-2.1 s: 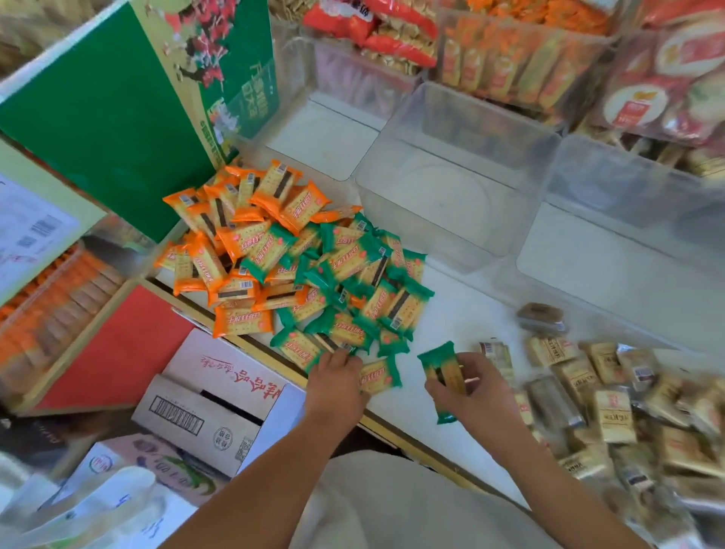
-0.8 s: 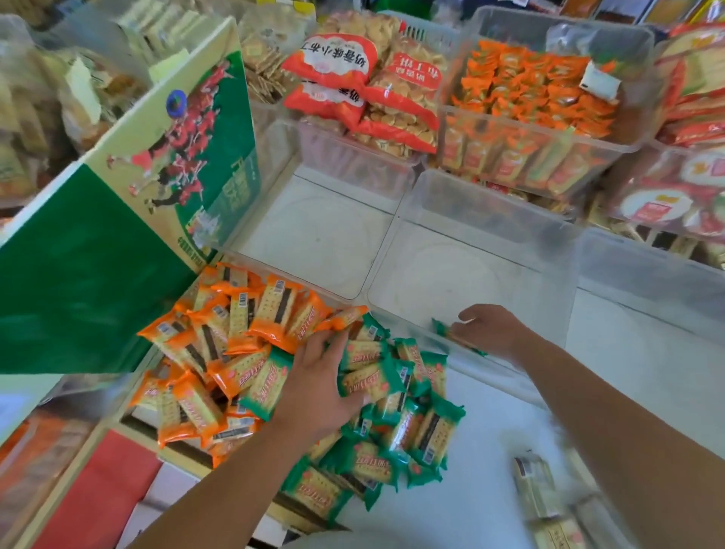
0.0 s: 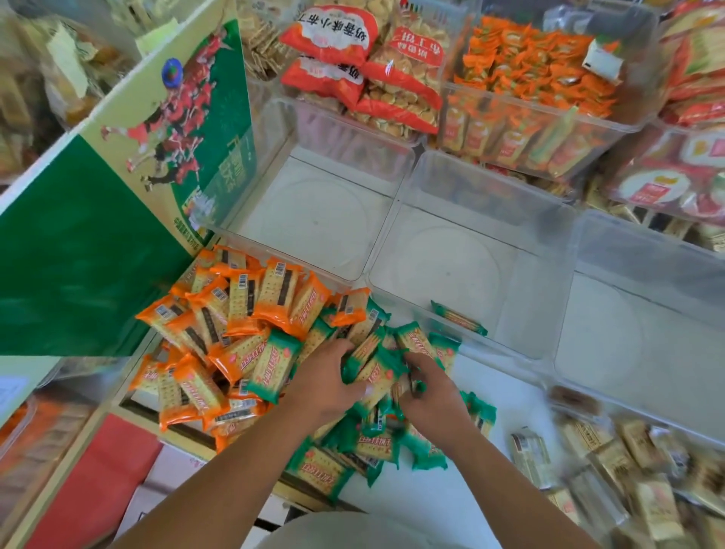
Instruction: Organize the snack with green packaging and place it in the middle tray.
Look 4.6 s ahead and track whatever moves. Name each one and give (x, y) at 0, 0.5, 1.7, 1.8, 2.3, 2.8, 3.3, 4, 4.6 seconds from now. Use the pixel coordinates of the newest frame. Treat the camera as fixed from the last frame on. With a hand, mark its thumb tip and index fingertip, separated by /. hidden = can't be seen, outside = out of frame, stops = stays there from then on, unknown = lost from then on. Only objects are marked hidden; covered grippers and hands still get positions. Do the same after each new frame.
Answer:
bunch of green snack packets: (379, 371) (398, 364) (441, 257) stops
bunch of green snack packets: hidden hidden (435, 422) (435, 422) (427, 410) (431, 423) (445, 436) (468, 413) (463, 263)
stack of green snack packets: hidden hidden (496, 436) (496, 436) (469, 424) (470, 433) (486, 449) (516, 453) (559, 312)
left hand: (375, 383)/(354, 340) (385, 385)/(366, 336) (438, 390)/(407, 366) (443, 392)/(408, 365) (415, 423)/(415, 401) (435, 438)/(419, 421) (447, 448)/(443, 426) (479, 441)/(458, 388) (473, 280)/(453, 249)
right hand: (401, 393)/(403, 356) (441, 364)/(439, 341) (534, 362)/(530, 345) (521, 404)/(519, 393) (468, 421)/(485, 416) (472, 424)/(478, 405) (477, 447)/(487, 432) (500, 458)/(506, 432) (550, 317)/(573, 298)

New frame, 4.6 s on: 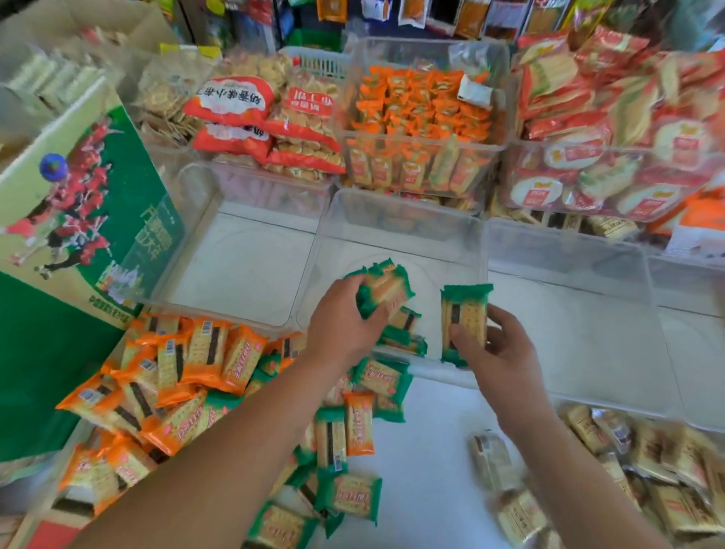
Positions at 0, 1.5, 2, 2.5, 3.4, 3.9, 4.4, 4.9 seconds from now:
bunch of green snack packets: (383, 289) (384, 316) stops
stack of green snack packets: (464, 321) (427, 324) stops
bunch of orange snack packets: hidden (131, 467) (131, 467) (131, 458) (215, 429) (264, 365) (269, 354) (284, 352)
bunch of orange snack packets: hidden hidden hidden hidden (156, 373) (188, 352) (212, 346) (244, 357)
left hand: (389, 305)/(368, 278) (279, 537)/(266, 517) (99, 519)/(85, 513) (149, 463)/(104, 478) (214, 463)/(195, 446) (206, 358)/(151, 351) (227, 360)/(201, 357) (257, 374)/(222, 339)
right hand: (456, 328)/(476, 305) (344, 494)/(350, 478) (206, 477)/(201, 470) (198, 469)/(191, 470) (222, 410)/(211, 411) (260, 350)/(283, 327) (267, 345)/(292, 321) (283, 353)/(305, 316)

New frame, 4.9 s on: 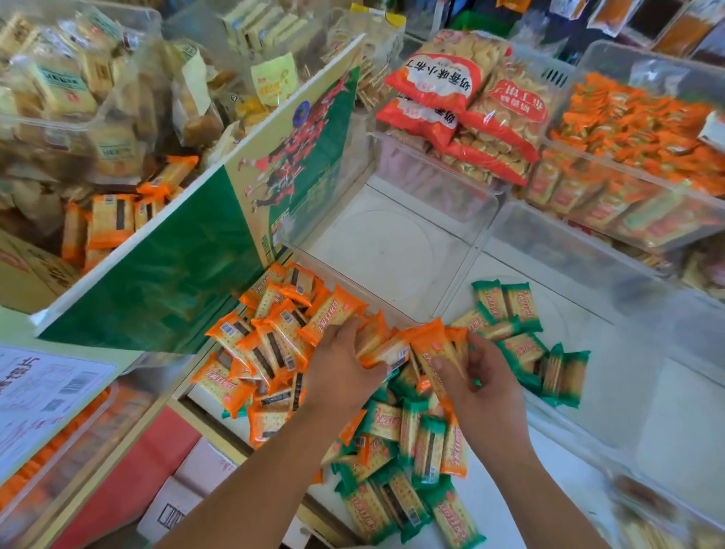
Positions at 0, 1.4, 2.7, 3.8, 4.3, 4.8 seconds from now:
bunch of orange snack packets: (436, 357) (412, 271) stops
bunch of orange snack packets: (368, 337) (393, 289) stops
stack of orange snack packets: hidden (421, 349) (422, 368) (388, 486) (380, 445) (412, 394)
green snack packet: hidden hidden hidden (339, 440) (326, 389) (382, 393)
left hand: (387, 362)/(360, 315) (375, 293)/(375, 284) (309, 452)/(298, 437) (328, 484)/(308, 459) (318, 398)/(291, 387) (383, 406)/(371, 388)
right hand: (438, 359)/(463, 328) (429, 359)/(424, 354) (420, 379)/(434, 372) (386, 470)/(393, 468) (380, 432)/(387, 433) (411, 389)/(420, 379)

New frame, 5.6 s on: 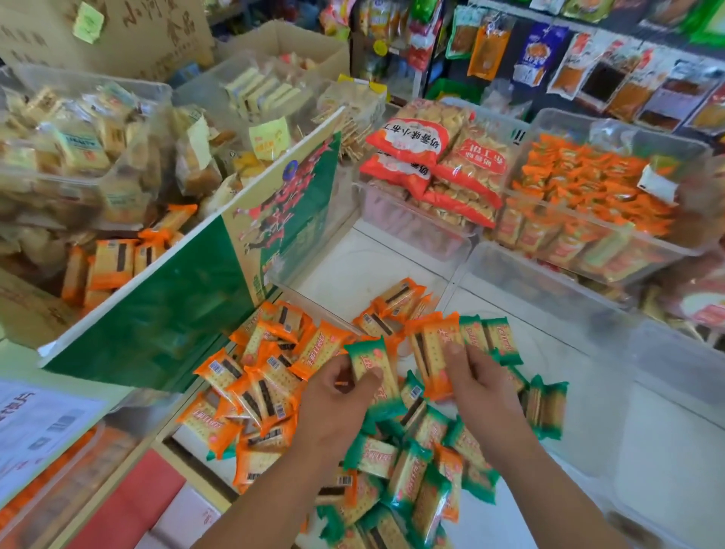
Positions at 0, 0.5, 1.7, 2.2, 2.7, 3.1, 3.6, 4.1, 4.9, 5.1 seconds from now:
stack of orange snack packets: (436, 353) (383, 329) (350, 318) hidden hidden hidden hidden hidden hidden hidden
green snack packet: (375, 376) (351, 350) (360, 399) stops
bunch of orange snack packets: hidden hidden (457, 489) (438, 492) (391, 511) (312, 488) (331, 512) (385, 451) (406, 287) (378, 299)
bunch of orange snack packets: hidden hidden hidden (273, 521) (271, 509) (262, 494) (279, 459) (304, 455) (340, 288) (340, 288)
left hand: (376, 365)/(374, 361) (349, 341)/(348, 330) (414, 397)/(416, 384) outside (274, 519)/(242, 493) (253, 509)/(249, 508) (273, 469)/(239, 439) (305, 473)/(280, 460) (331, 366)/(331, 358) (307, 403)/(307, 396)
right hand: (453, 342)/(444, 368) (401, 302)/(408, 300) (497, 493)/(488, 499) (429, 473)/(460, 484) (391, 503)/(403, 511) (316, 511)/(324, 497) (327, 511)/(343, 485) (379, 449)/(393, 456) (397, 291)/(415, 283) (381, 296)/(396, 283)

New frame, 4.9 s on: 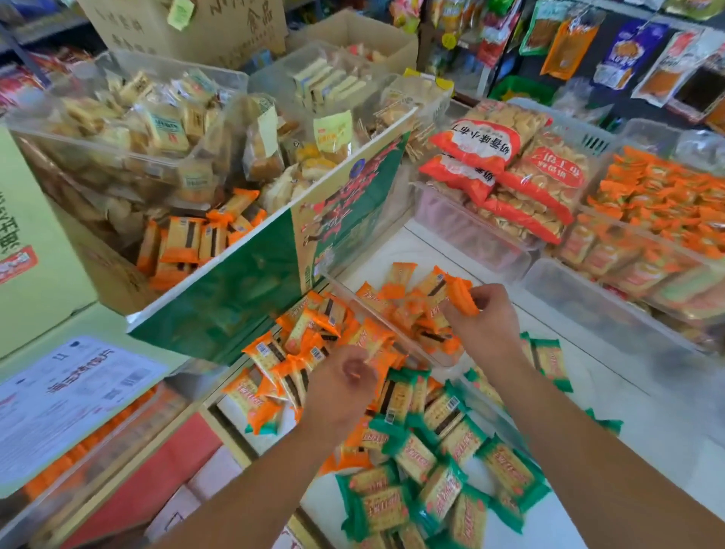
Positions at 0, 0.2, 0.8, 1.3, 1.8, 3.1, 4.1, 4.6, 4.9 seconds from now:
bunch of orange snack packets: (457, 297) (424, 304) (437, 291) (437, 291) (437, 291) (437, 291) hidden hidden hidden
bunch of orange snack packets: (370, 343) (370, 343) (376, 352) (391, 383) (408, 347) (439, 300) stops
bunch of orange snack packets: hidden hidden (294, 377) (294, 377) (294, 377) (326, 386) (449, 304) (460, 311) (460, 311)
left hand: (373, 366)/(373, 359) (345, 399)/(345, 392) (372, 356)/(356, 332) (403, 406)/(369, 356) (406, 362)/(393, 333) (340, 399)/(304, 365) (370, 408)/(365, 392) (397, 432)/(377, 393) (424, 478)/(399, 444)
right hand: (448, 301)/(468, 295) (431, 304)/(447, 292) (404, 373)/(405, 362) (393, 391)/(408, 372) (429, 362)/(440, 345) (345, 397)/(339, 381) (445, 300)/(459, 298) (471, 522)/(499, 522) (459, 524)/(477, 522)

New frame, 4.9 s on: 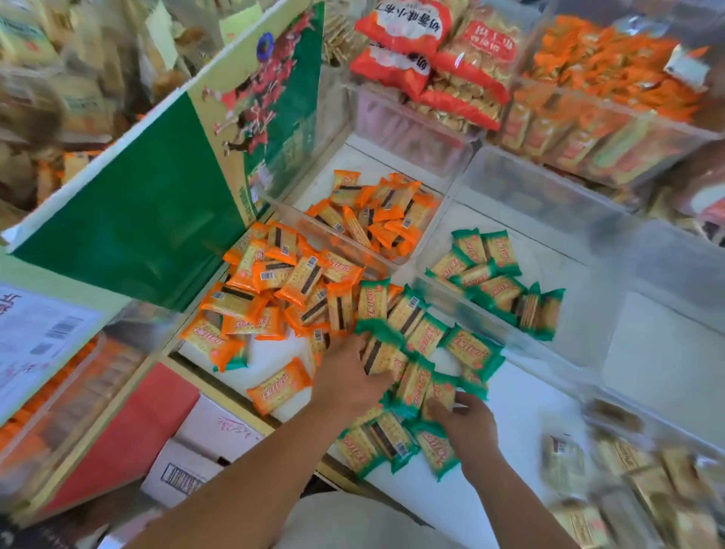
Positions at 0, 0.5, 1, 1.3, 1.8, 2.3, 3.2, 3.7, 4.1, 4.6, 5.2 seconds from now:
bunch of green snack packets: (382, 355) (394, 379) (433, 310) (475, 282) (473, 249) (473, 249) (473, 249) (473, 249) (473, 249) (473, 249) hidden
stack of green snack packets: (437, 396) (436, 377) (534, 327) (542, 303) (511, 300) (511, 300) (511, 300) (511, 300) (511, 300) (511, 300) hidden
bunch of green snack packets: hidden hidden (375, 439) (375, 439) (375, 439) (375, 439) (378, 429) (382, 429) (401, 441) (434, 414) (509, 280)
bunch of green snack packets: (471, 351) (471, 351) (471, 351) (471, 351) (471, 351) (472, 405) (470, 421) (467, 424) (447, 473) (480, 455) (584, 300)
left hand: (393, 368)/(367, 346) (403, 379)/(377, 343) (454, 302)/(431, 284) (479, 272)/(466, 265) (359, 393)/(365, 387) (359, 417)/(347, 383) (370, 439)/(355, 423) (385, 442)/(359, 434) (397, 453)/(387, 436) (445, 440)/(422, 405) (525, 303)/(509, 266)
right hand: (431, 403)/(447, 398) (433, 382)/(444, 382) (534, 324)/(547, 318) (545, 289)/(558, 293) (458, 370)/(470, 352) (476, 408)/(506, 404) (470, 426)/(485, 413) (466, 433)/(476, 418) (451, 471)/(458, 454) (479, 452)/(478, 430) (599, 289)/(607, 278)

